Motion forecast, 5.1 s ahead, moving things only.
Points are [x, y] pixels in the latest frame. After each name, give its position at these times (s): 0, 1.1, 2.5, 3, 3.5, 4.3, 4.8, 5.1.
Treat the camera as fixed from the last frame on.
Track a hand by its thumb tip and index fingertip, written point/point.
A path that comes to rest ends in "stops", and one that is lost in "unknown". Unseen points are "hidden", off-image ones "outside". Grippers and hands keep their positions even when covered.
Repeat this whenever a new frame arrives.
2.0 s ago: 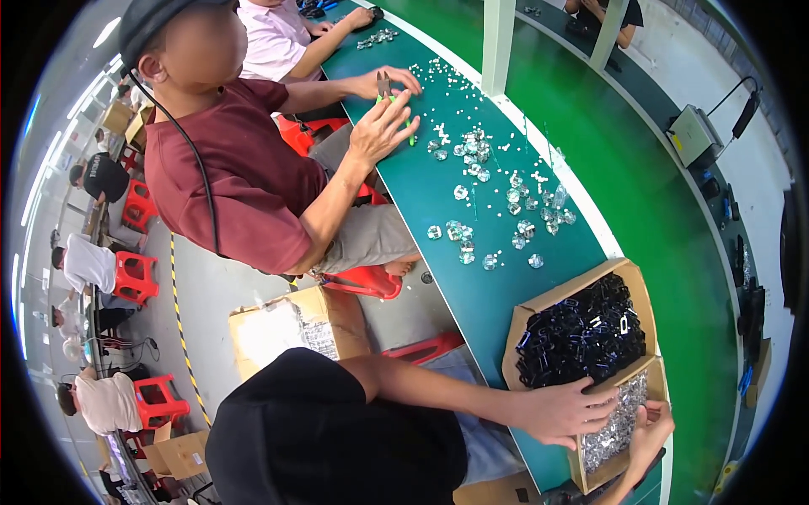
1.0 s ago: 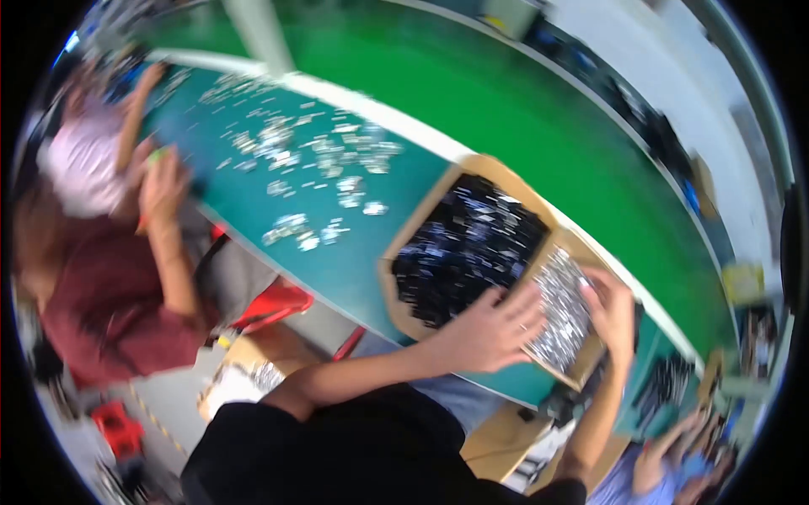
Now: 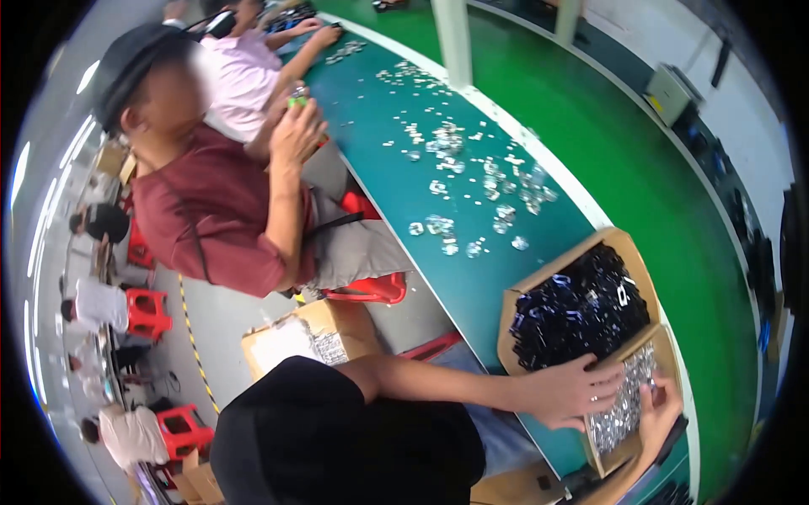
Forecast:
right hand: [644, 389]/[651, 381] [657, 354]/[651, 368] [634, 376]/[639, 371] [643, 375]/[641, 372] [645, 374]/[646, 370] [641, 388]/[644, 375] [637, 385]/[638, 378] [632, 395]/[639, 382]

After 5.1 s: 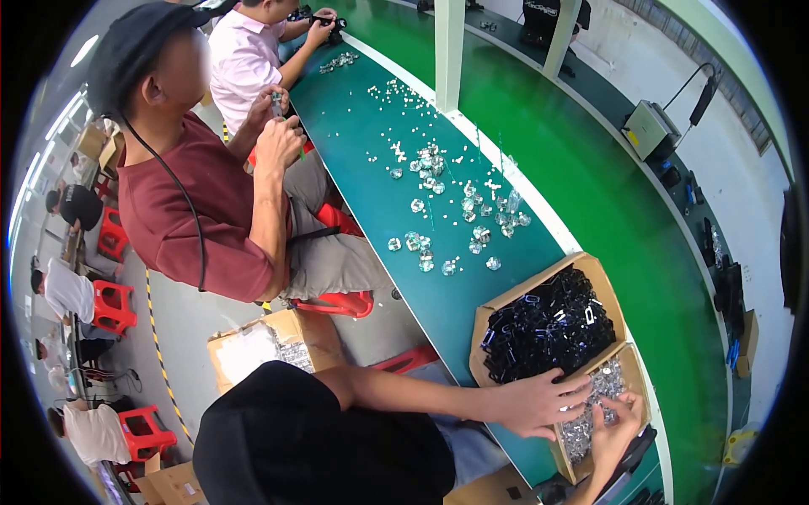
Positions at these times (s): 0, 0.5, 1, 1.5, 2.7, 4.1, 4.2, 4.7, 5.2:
silver plastic sprue strip: hidden hidden hidden [589, 409] [578, 415] [580, 418] [595, 438] [605, 441] hidden
right hand: [600, 411]/[606, 399] [592, 420]/[601, 406] [581, 422]/[589, 411] [574, 442]/[579, 420] [559, 437]/[569, 426] [587, 430]/[594, 419] [606, 438]/[615, 426] [606, 441]/[633, 429] unknown

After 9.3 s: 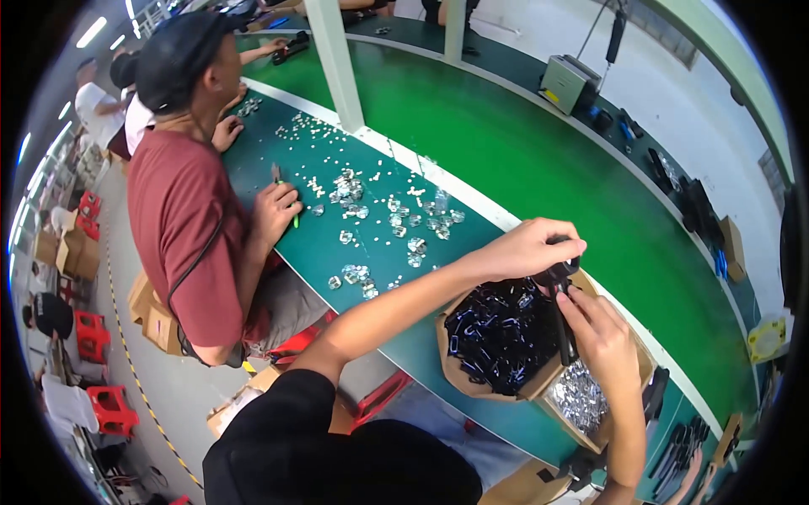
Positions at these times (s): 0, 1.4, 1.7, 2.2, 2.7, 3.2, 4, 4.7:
black handheld fan housing: [559, 293] [562, 287] [539, 280] [536, 272] [533, 264] [532, 265] [548, 289] [546, 290]
left hand: [581, 248]/[578, 255] [551, 239]/[561, 246] [535, 234]/[542, 234] [525, 218]/[532, 229] [531, 222]/[528, 226] [533, 225]/[531, 230] [562, 284]/[572, 231] [561, 293]/[567, 239]
right hand: [574, 325]/[561, 298] [562, 290]/[558, 279] [546, 325]/[543, 312] [563, 331]/[567, 322] [544, 284]/[548, 272] [539, 291]/[541, 270] [579, 285]/[566, 270] [581, 284]/[567, 280]

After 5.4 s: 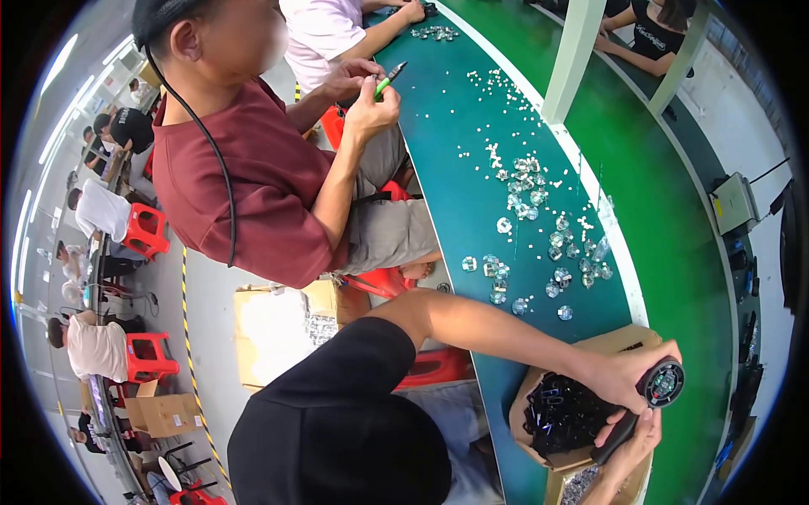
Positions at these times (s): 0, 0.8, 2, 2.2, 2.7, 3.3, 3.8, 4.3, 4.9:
black handheld fan housing: [638, 408] [638, 408] [675, 401] [677, 396] [660, 406] [676, 400] [675, 408] [678, 421] [676, 420]
left hand: [639, 412]/[673, 372] [632, 420]/[671, 376] [637, 386]/[658, 367] [639, 388]/[670, 367] [637, 391]/[664, 382] [631, 386]/[643, 381] [623, 393]/[647, 391] [617, 411]/[633, 407] [613, 419]/[620, 418]
right hand: [653, 404]/[638, 400] [638, 412]/[639, 394] [617, 451]/[625, 447] [618, 448]/[624, 446] [679, 435]/[683, 432] [656, 400]/[661, 403] [639, 408]/[650, 402] [624, 434]/[642, 416] [626, 434]/[640, 423]

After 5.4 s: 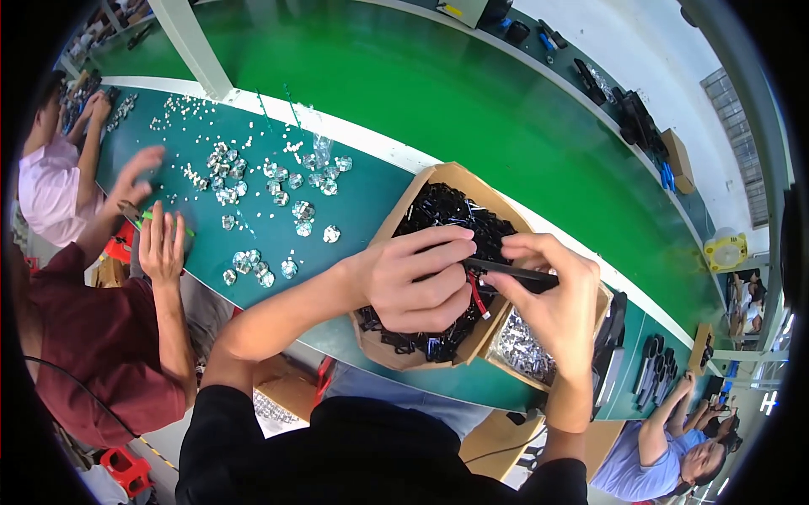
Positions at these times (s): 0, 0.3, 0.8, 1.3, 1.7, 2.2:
black handheld fan housing: [496, 269] [508, 204] [550, 138] [542, 132] stops
left hand: [455, 287]/[459, 285] [474, 244]/[465, 207] [455, 218]/[439, 174] [442, 199]/[434, 161] [419, 212]/[428, 175] [299, 354]/[293, 348]
right hand: [495, 271]/[516, 244] [515, 206]/[518, 203] [545, 137]/[549, 150] [557, 142]/[568, 155] [663, 334]/[659, 332] [602, 398]/[603, 388]

